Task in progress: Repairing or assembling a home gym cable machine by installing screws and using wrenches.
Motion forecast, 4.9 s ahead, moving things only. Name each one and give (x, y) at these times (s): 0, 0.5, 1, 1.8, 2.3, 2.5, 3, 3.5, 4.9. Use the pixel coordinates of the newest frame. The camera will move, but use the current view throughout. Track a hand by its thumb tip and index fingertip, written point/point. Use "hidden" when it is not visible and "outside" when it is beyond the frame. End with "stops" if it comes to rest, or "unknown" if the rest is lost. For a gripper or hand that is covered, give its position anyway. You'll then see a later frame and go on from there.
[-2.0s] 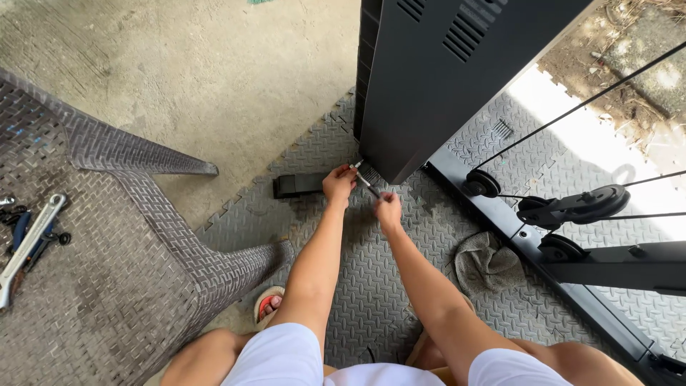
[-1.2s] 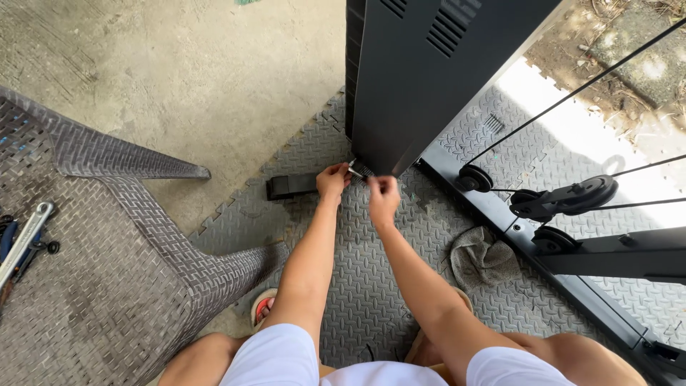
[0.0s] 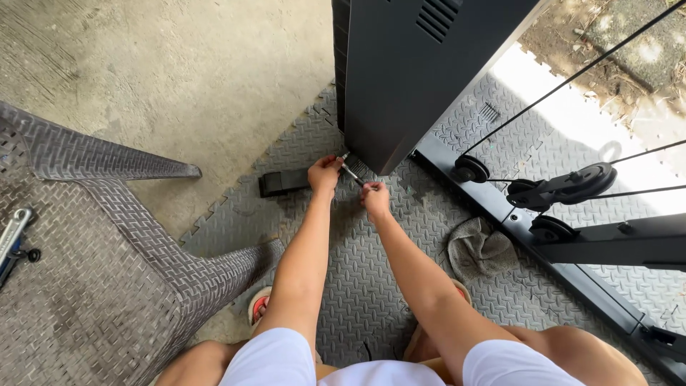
ratchet wrench with black handle: (355, 177) (356, 171) (348, 162) (347, 161) (354, 170) (351, 165) (353, 174) (360, 180) (361, 175)
right hand: (366, 184)/(367, 183) (366, 175)/(368, 175) (353, 160)/(355, 156) (353, 160)/(357, 157) (362, 172)/(364, 173) (355, 165)/(357, 164) (358, 179)/(362, 178) (374, 190)/(375, 190) (377, 177)/(377, 182)

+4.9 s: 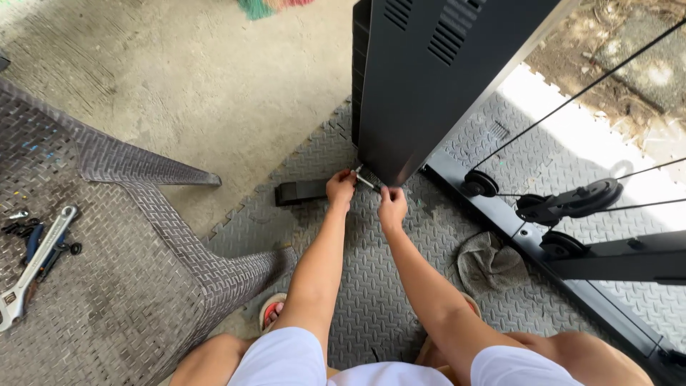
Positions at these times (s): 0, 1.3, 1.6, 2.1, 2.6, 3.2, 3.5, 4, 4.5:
ratchet wrench with black handle: (369, 183) (365, 182) (363, 179) (356, 174) (365, 181) (368, 184) (356, 176) (361, 180) (366, 188)
right hand: (384, 186)/(384, 191) (375, 185)/(378, 189) (371, 180)/(374, 179) (358, 170)/(360, 168) (381, 183)/(379, 183) (386, 186)/(381, 188) (362, 174)/(365, 172) (372, 178)/(374, 179) (382, 193)/(379, 197)

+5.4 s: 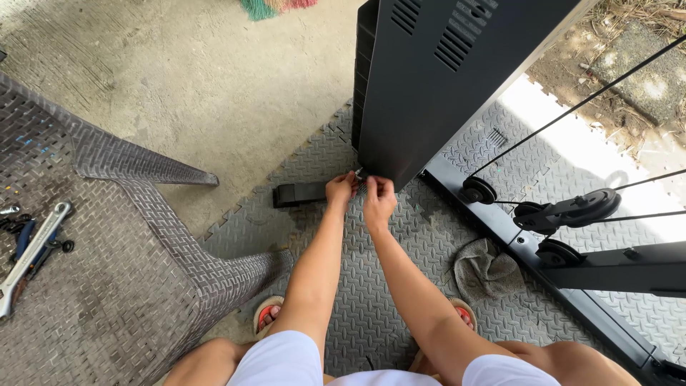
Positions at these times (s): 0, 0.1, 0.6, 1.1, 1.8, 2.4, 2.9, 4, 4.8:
right hand: (373, 176)/(374, 179) (385, 186)/(382, 189) (361, 175)/(363, 176) (378, 181)/(379, 186) (363, 178)/(366, 176) (367, 182)/(371, 179) (382, 195)/(381, 195) (375, 180)/(377, 179) (385, 191)/(382, 192)

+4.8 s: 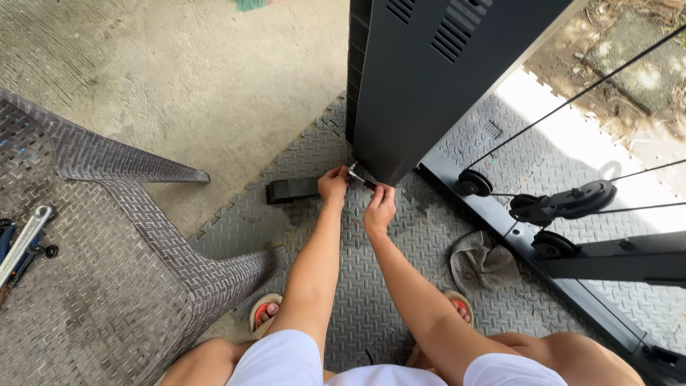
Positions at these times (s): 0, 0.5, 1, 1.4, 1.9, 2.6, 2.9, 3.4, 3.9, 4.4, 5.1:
ratchet wrench with black handle: (363, 180) (354, 168) (359, 177) (361, 185) (362, 185) (361, 184) (360, 184) (358, 186) (360, 209) (371, 246) (379, 247)
gray cloth rag: (482, 263) (482, 263) (482, 263) (482, 263) (482, 263) (482, 263) (482, 263) (482, 263) (482, 263) (478, 261) (349, 192)
left hand: (345, 165)/(345, 165) (345, 163)/(347, 162) (344, 164)/(344, 162) (346, 167)/(344, 163) (346, 167)/(344, 165) (345, 166)/(343, 163) (346, 167)/(342, 161) (351, 163)/(344, 156) (353, 181)/(352, 177) (372, 219)/(369, 210) (337, 175)/(330, 160)
right hand: (381, 185)/(378, 185) (357, 163)/(360, 164) (370, 179)/(370, 181) (377, 194)/(374, 191) (376, 191)/(376, 193) (377, 190)/(373, 190) (376, 191)/(372, 190) (368, 191)/(367, 192) (366, 213)/(364, 213) (452, 236)/(456, 232) (363, 184)/(374, 180)

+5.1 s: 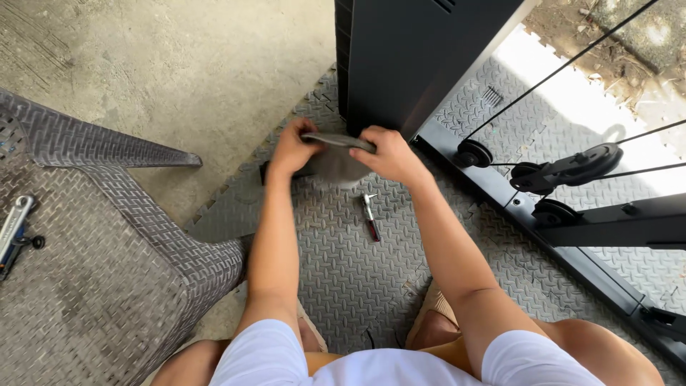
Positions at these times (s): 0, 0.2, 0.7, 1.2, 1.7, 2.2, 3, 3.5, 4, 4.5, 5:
gray cloth rag: (338, 158) (334, 127) (352, 150) (362, 148) (358, 139) (344, 158) (350, 140) (360, 153) (385, 157) (420, 123) (418, 128)
left hand: (328, 146)/(320, 131) (325, 133)/(324, 129) (346, 143)/(358, 139) (356, 137)/(370, 133) (355, 130)/(369, 126) (337, 167)/(334, 146) (374, 152)/(373, 150) (352, 129)/(365, 125) (370, 161)/(376, 159) (390, 137)/(380, 135) (362, 129)/(363, 127)
right hand: (353, 152)/(365, 148) (344, 163)/(335, 140) (396, 191)/(396, 188) (400, 175)/(398, 167) (402, 175)/(396, 164) (380, 182)/(374, 170) (377, 178)/(374, 169) (381, 181)/(378, 172) (402, 157)/(383, 159) (409, 130)/(410, 113) (395, 135)/(406, 120)

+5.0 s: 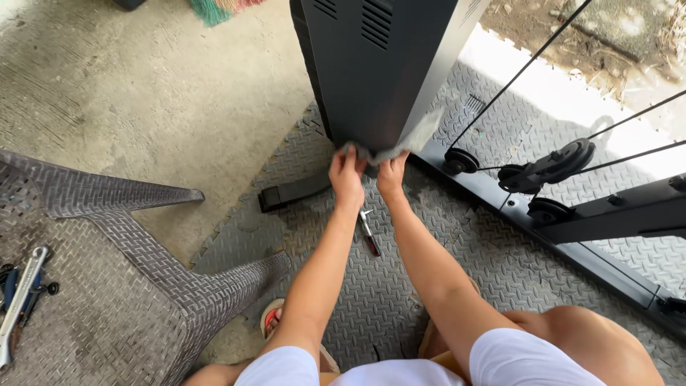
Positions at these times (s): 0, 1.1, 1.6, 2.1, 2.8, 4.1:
ratchet wrench with black handle: (370, 233) (370, 233) (370, 233) (370, 233) (421, 169) (408, 168)
gray cloth rag: (402, 143) (406, 142) (406, 166) (404, 227) stops
left hand: (350, 148)/(351, 146) (341, 134)/(343, 136) (386, 177)/(385, 178) (364, 169)/(359, 166) (359, 154)/(361, 153) (401, 188)/(398, 179)
right hand: (385, 150)/(394, 134) (363, 143)/(385, 131) (392, 172)/(395, 165) (377, 219)/(390, 209) (413, 172)/(415, 169) (411, 162)/(420, 152)

